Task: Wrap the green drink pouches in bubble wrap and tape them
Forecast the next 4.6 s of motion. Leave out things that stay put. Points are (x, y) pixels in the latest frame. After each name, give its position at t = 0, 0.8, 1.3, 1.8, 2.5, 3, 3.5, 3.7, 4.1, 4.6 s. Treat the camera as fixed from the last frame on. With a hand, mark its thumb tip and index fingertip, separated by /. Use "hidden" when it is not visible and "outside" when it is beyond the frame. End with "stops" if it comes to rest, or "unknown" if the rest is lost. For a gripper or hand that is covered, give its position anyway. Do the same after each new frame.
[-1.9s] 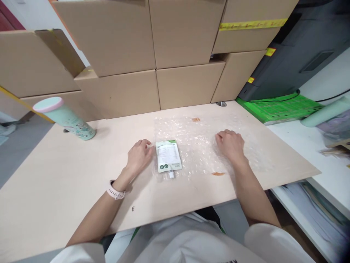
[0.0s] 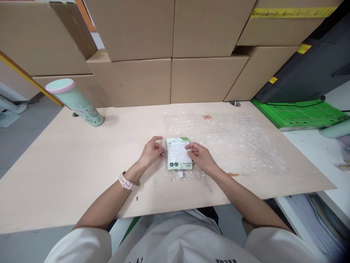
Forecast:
green and white drink pouch: (179, 154) (191, 156) (191, 154) (189, 155) (193, 143) (200, 144) stops
clear bubble wrap sheet: (221, 145) (217, 143) (215, 145) (216, 142) (208, 136) (212, 136) (203, 136) (201, 136) (199, 134) (198, 134)
left hand: (164, 149)/(163, 139) (196, 177)/(198, 159) (197, 172)/(199, 158) (178, 153)/(173, 144) (199, 162)/(204, 152) (194, 147)/(188, 133) (203, 157)/(207, 149) (204, 158)/(208, 149) (196, 153)/(202, 151) (194, 152)/(202, 152)
right hand: (187, 152)/(185, 149) (187, 155)/(187, 158) (205, 147)/(198, 147) (198, 154)/(192, 152) (210, 145)/(206, 150) (200, 142)/(198, 145) (218, 139)/(222, 143) (214, 145)/(218, 148) (201, 143)/(199, 138) (201, 143)/(207, 143)

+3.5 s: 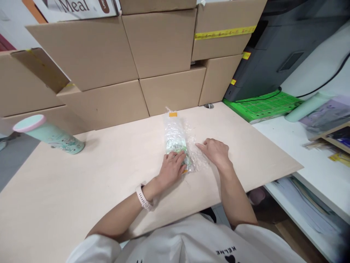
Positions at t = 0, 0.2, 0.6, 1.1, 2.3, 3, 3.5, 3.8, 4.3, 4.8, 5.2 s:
green and white drink pouch: (177, 154) (178, 155) (176, 155) (175, 154) (170, 158) (176, 167) (180, 164) (183, 162) (182, 160) (177, 167) (146, 169)
clear bubble wrap sheet: (183, 143) (182, 143) (177, 143) (177, 142) (175, 155) (173, 158) (174, 156) (176, 156) (178, 154) (179, 139) (180, 143)
left hand: (185, 164)/(187, 155) (186, 164)/(188, 156) (176, 162)/(181, 159) (174, 162)/(181, 160) (173, 152)/(172, 146) (170, 157)/(167, 143) (168, 157)/(163, 145) (166, 157)/(162, 146) (169, 157)/(164, 146) (152, 157)/(145, 143) (159, 162)/(159, 153)
right hand: (195, 144)/(201, 146) (194, 150)/(198, 152) (180, 151)/(178, 147) (180, 151)/(186, 150) (185, 143)/(185, 136) (171, 155)/(166, 142) (178, 149)/(172, 152) (187, 151)/(179, 144) (186, 149)/(185, 137) (190, 131)/(178, 133) (190, 151)/(186, 152)

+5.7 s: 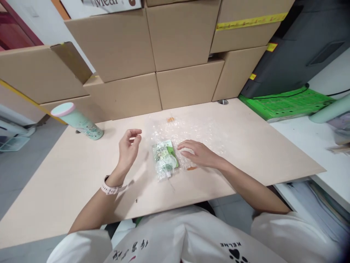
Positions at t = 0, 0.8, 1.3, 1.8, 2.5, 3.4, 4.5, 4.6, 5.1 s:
green and white drink pouch: (165, 158) (165, 158) (164, 141) (160, 138) (145, 140) (156, 141) (164, 146) stops
clear bubble wrap sheet: (183, 144) (197, 140) (197, 140) (197, 140) (197, 140) (201, 138) stops
left hand: (142, 135)/(144, 133) (157, 164)/(160, 160) (158, 167)/(160, 161) (158, 166)/(160, 160) (148, 160)/(151, 154) (154, 160)/(159, 152) (159, 159)/(167, 150) (159, 156)/(167, 149) (155, 142)/(150, 134)
right hand: (182, 151)/(174, 152) (189, 141)/(192, 146) (178, 149)/(182, 138) (179, 146)/(179, 135) (169, 149)/(172, 137) (170, 156)/(164, 155) (164, 183)/(159, 165) (164, 184)/(159, 166) (169, 170)/(160, 167)

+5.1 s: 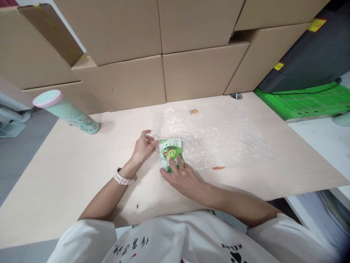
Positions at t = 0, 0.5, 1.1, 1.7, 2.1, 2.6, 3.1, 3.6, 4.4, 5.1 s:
green and white drink pouch: (172, 155) (172, 155) (171, 153) (192, 150) (196, 149) (195, 148) (194, 147) (207, 159) (208, 152) (190, 157)
clear bubble wrap sheet: (212, 139) (212, 139) (205, 136) (212, 135) (210, 134) (214, 137) (215, 137) (216, 138) (214, 139) (200, 144)
left hand: (158, 141)/(153, 131) (165, 145)/(159, 137) (164, 141)/(156, 129) (194, 126)/(186, 135) (205, 130)/(198, 134) (206, 130)/(201, 134) (183, 144)/(178, 138) (214, 159)/(215, 155) (195, 146)/(191, 134) (189, 182)/(196, 169)
right hand: (173, 174)/(164, 169) (172, 176)/(166, 171) (175, 167)/(173, 166) (202, 151)/(202, 155) (212, 151)/(210, 150) (212, 156)/(208, 158) (210, 158)/(203, 154) (203, 167)/(200, 162) (203, 175)/(207, 162) (198, 177)/(198, 164)

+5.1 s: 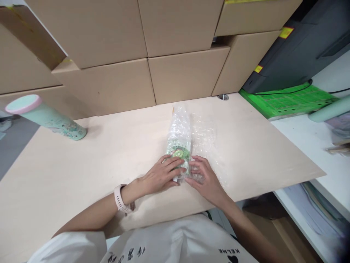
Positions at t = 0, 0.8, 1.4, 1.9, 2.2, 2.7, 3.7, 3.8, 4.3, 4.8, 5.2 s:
green and white drink pouch: (180, 159) (181, 157) (202, 155) (203, 156) (202, 157) (203, 157) (194, 167) (193, 162) (184, 147) stops
clear bubble wrap sheet: (190, 145) (190, 145) (200, 145) (201, 146) (201, 147) (202, 147) (194, 170) (193, 164) (184, 147) stops
left hand: (179, 185)/(186, 171) (172, 162)/(168, 147) (210, 184)/(214, 166) (212, 194)/(215, 166) (211, 190)/(213, 168) (213, 197)/(210, 174) (188, 155)/(197, 136) (187, 149)/(193, 128) (184, 134)/(185, 133) (183, 139)/(179, 123) (185, 143)/(183, 128)
right hand: (187, 178)/(187, 165) (182, 181)/(184, 168) (208, 180)/(206, 179) (228, 176)/(222, 171) (220, 172)/(224, 179) (211, 162)/(209, 157) (199, 170)/(194, 159) (197, 166)/(194, 156) (185, 142)/(187, 138) (182, 148)/(182, 127) (181, 151)/(182, 128)

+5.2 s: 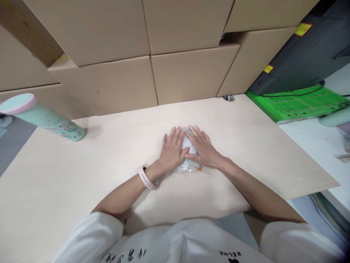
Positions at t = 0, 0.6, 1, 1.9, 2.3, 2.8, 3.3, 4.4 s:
green and white drink pouch: (188, 149) (183, 151) (183, 156) (180, 160) (175, 165) (156, 176) (174, 167) (174, 165)
clear bubble wrap sheet: (188, 150) (184, 152) (193, 138) (191, 147) (193, 151) (190, 154) (206, 150) (209, 147)
left hand: (188, 148)/(186, 131) (169, 136)/(168, 130) (174, 132)/(185, 137) (170, 133)/(171, 131) (172, 140)/(175, 135) (174, 150)/(168, 155) (157, 145)/(156, 142) (150, 147)/(153, 142)
right hand: (184, 156)/(185, 131) (199, 142)/(196, 145) (180, 159)/(180, 127) (194, 160)/(183, 143) (194, 151)/(188, 151) (204, 151)/(198, 149) (192, 150)/(194, 149) (173, 162)/(180, 154)

